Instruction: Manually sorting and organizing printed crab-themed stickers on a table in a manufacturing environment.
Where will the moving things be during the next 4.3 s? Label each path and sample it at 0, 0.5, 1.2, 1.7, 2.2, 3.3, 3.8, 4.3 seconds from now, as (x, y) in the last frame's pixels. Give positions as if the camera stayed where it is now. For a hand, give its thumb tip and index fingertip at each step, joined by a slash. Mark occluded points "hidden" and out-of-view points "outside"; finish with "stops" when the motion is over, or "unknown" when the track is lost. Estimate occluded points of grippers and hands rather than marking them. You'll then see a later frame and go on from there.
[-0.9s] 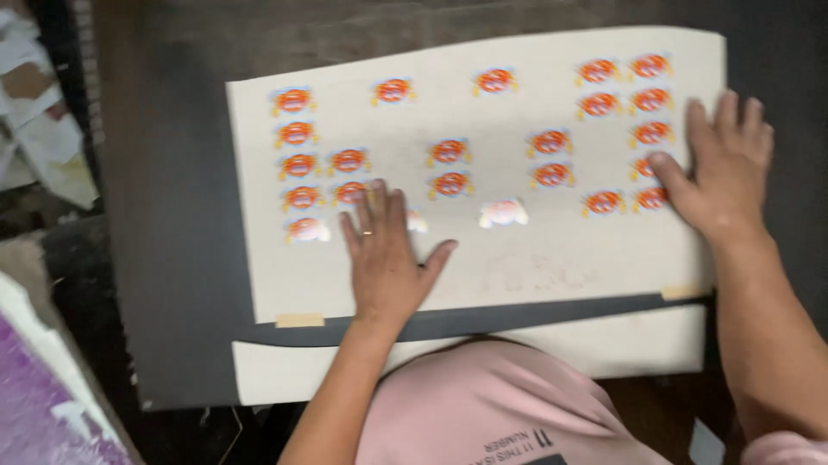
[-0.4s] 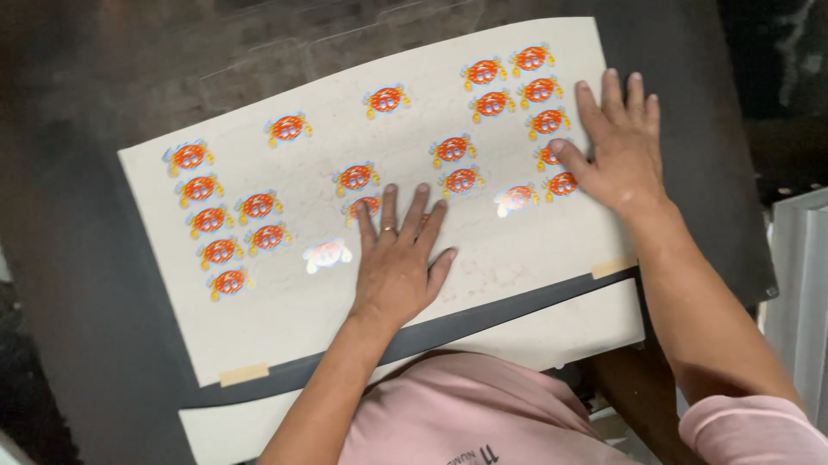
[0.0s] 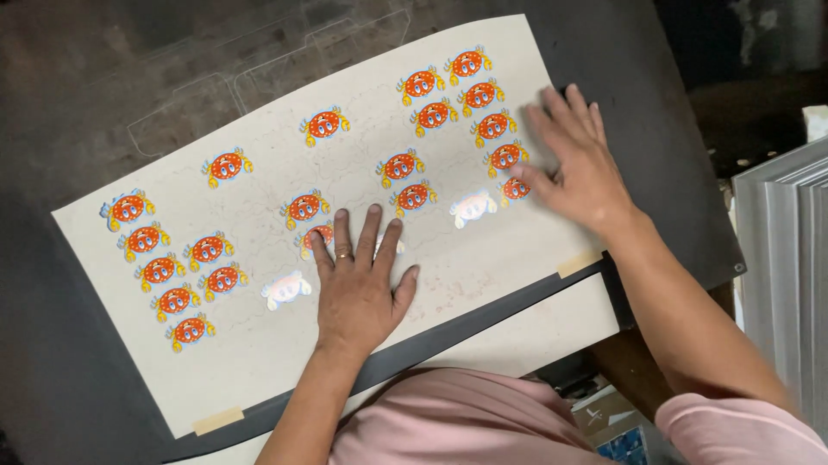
white sheet printed with orange crab stickers: (334, 222) (341, 216) (345, 212) (345, 215) (344, 219) (346, 223) (343, 218) (351, 216)
left hand: (414, 269)/(395, 220) (417, 267)/(396, 220) (464, 265)/(444, 214) (465, 264)/(444, 216) (466, 266)/(445, 218) (467, 269)/(453, 219) (481, 269)/(495, 219) (485, 264)/(497, 216)
right hand: (513, 170)/(535, 105) (504, 232)/(502, 187) (502, 229)/(502, 183) (540, 187)/(540, 149) (543, 192)/(539, 157) (522, 195)/(538, 157) (523, 195)/(537, 156) (526, 183)/(538, 153)

